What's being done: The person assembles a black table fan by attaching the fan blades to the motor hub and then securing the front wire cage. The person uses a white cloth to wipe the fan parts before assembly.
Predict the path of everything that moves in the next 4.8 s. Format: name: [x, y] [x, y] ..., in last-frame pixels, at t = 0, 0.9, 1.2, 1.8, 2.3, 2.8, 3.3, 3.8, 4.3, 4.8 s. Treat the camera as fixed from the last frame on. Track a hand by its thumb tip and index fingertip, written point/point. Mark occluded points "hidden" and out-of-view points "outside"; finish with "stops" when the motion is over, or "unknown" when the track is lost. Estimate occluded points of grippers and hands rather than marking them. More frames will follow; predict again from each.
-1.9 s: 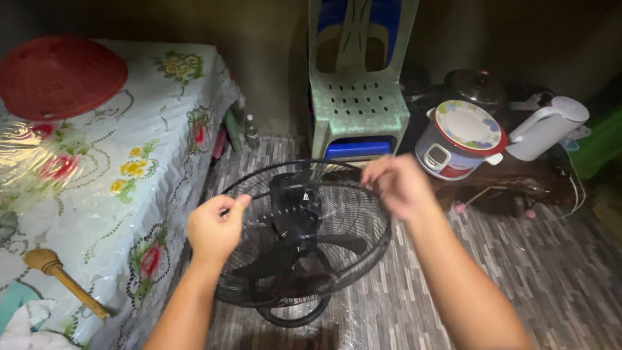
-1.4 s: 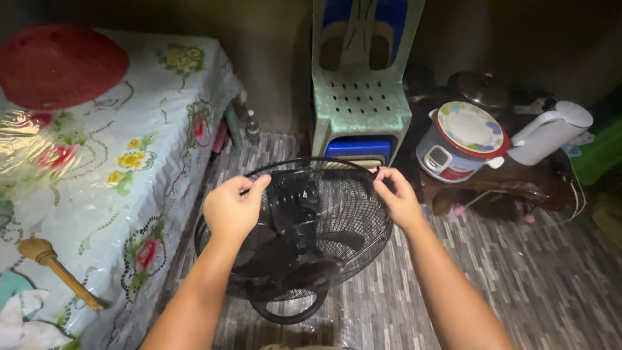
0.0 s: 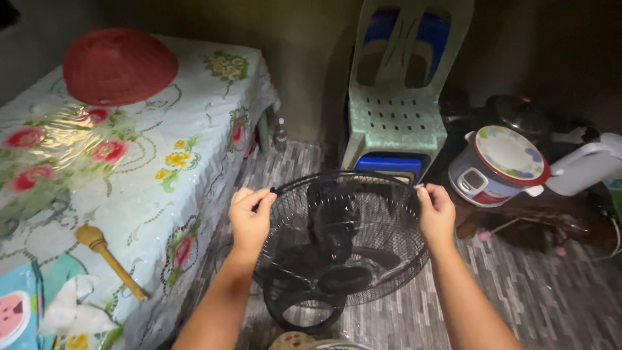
black electric fan with wire cage: [338, 239] [335, 234] [330, 235] [324, 233] [324, 232] [323, 236] stops
left hand: [274, 194]/[269, 190] [225, 223]/[224, 213] [242, 277]/[251, 274] [237, 273]/[246, 262] [233, 275]/[247, 265] [229, 226]/[216, 211] [264, 196]/[264, 187] [275, 195]/[268, 172] [313, 181]/[312, 181] [313, 179]/[312, 181]
right hand: [421, 190]/[420, 191] [421, 184]/[420, 187] [419, 184]/[418, 188] [413, 185]/[413, 187] [412, 184]/[412, 187] [411, 182]/[411, 188] [414, 183]/[413, 188] [414, 186]/[410, 190] [413, 189]/[413, 194] [412, 195]/[416, 190]

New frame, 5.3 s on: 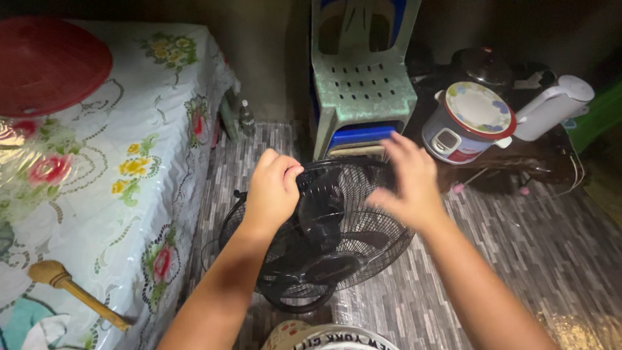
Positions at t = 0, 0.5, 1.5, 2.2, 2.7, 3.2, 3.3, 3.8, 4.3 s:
black electric fan with wire cage: [317, 227] [315, 214] [326, 223] [326, 227] [332, 220] [334, 218] [335, 219] [327, 228] [328, 237]
left hand: [298, 167]/[297, 167] [294, 155]/[293, 156] [311, 177]/[301, 155] [248, 205]/[230, 180] [237, 183]/[257, 187] [239, 186]/[255, 193] [240, 183]/[249, 184] [354, 235]/[322, 147] [346, 237]/[316, 158]
right hand: [370, 200]/[390, 146] [369, 280]/[354, 294] [360, 263]/[344, 254] [360, 267]/[345, 255] [358, 260]/[337, 257] [364, 261]/[351, 246] [364, 263]/[348, 249] [361, 263]/[343, 251] [440, 178]/[422, 172]

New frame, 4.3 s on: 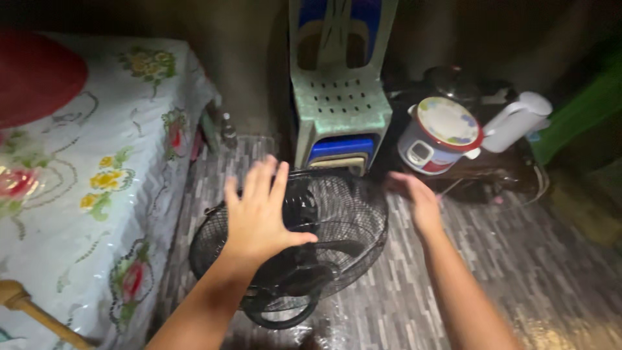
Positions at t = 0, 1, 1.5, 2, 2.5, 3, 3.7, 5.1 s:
black electric fan with wire cage: [294, 237] [290, 234] [291, 238] [291, 238] [283, 235] [283, 231] [283, 244] [287, 230]
left hand: [313, 237]/[281, 159] [218, 273]/[229, 251] [221, 275]/[228, 256] [220, 278]/[233, 259] [187, 280]/[203, 258] [190, 284]/[206, 262] [201, 261]/[167, 248] [399, 209]/[405, 192]
right hand: [413, 182]/[396, 177] [374, 160]/[346, 171] [360, 175]/[345, 177] [365, 162]/[349, 164] [392, 248]/[369, 245] [365, 253]/[377, 235] [387, 245]/[371, 242] [380, 235]/[360, 235]

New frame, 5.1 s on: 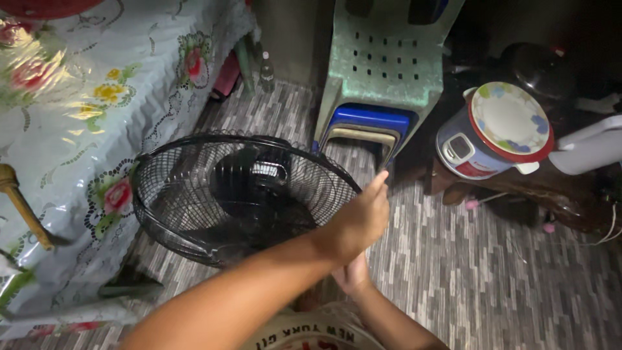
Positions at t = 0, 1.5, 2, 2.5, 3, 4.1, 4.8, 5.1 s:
black electric fan with wire cage: [249, 200] [252, 201] [247, 199] [244, 201] [242, 219] [254, 195] [299, 180] [264, 196]
left hand: [373, 220]/[388, 202] [206, 179]/[155, 138] [345, 233]/[352, 187] [352, 207]/[355, 190] [113, 250]/[111, 244] [196, 212]/[206, 209] [204, 251]/[242, 239] [189, 260]/[224, 246]
right hand: [356, 236]/[337, 228] [360, 231]/[336, 233] [362, 232]/[329, 227] [361, 230]/[331, 227] [373, 176]/[380, 156] [227, 157]/[240, 117] [148, 165]/[165, 110] [392, 141]/[393, 135]

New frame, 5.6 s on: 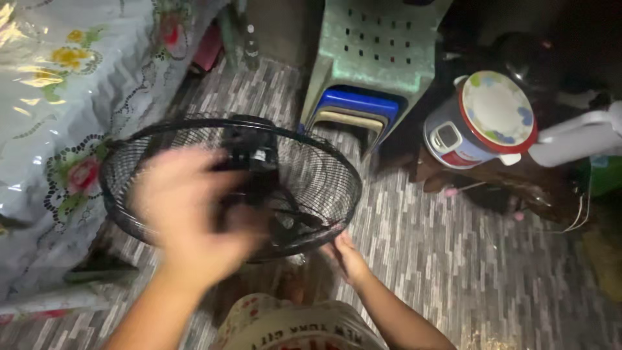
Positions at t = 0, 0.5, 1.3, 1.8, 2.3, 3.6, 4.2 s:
black electric fan with wire cage: [233, 189] [268, 177] [254, 176] [256, 177] [249, 175] stops
left hand: [246, 212]/[220, 179] [397, 180]/[397, 161] [382, 193]/[387, 178] [378, 213]/[380, 198] [368, 232]/[379, 212] [363, 233]/[378, 215] [338, 297]/[344, 289]
right hand: [337, 236]/[329, 223] [337, 243]/[350, 215] [370, 210]/[354, 210] [369, 227]/[363, 215] [360, 227]/[358, 216] [357, 231]/[350, 219] [361, 232]/[355, 221]

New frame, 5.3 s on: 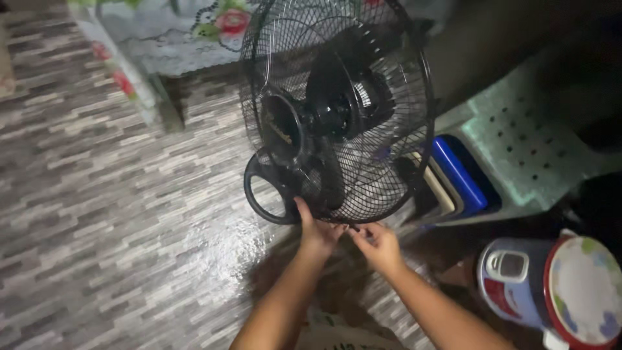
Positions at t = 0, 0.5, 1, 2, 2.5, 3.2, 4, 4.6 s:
black electric fan with wire cage: [335, 112] [320, 101] [316, 101] [333, 103] [335, 100] [367, 107] [355, 102] [348, 98]
left hand: [294, 196]/[331, 193] [280, 190]/[318, 183] [315, 214]/[312, 204] [324, 204]/[320, 189] [326, 197]/[333, 198] [347, 214]/[310, 197] [344, 207]/[299, 185] [341, 201]/[342, 204]
right hand: [352, 231]/[356, 225] [337, 222]/[340, 216] [366, 216]/[371, 214] [395, 153]/[385, 117] [403, 152]/[392, 112] [410, 153]/[395, 115] [409, 170]/[409, 119] [401, 165]/[401, 115]

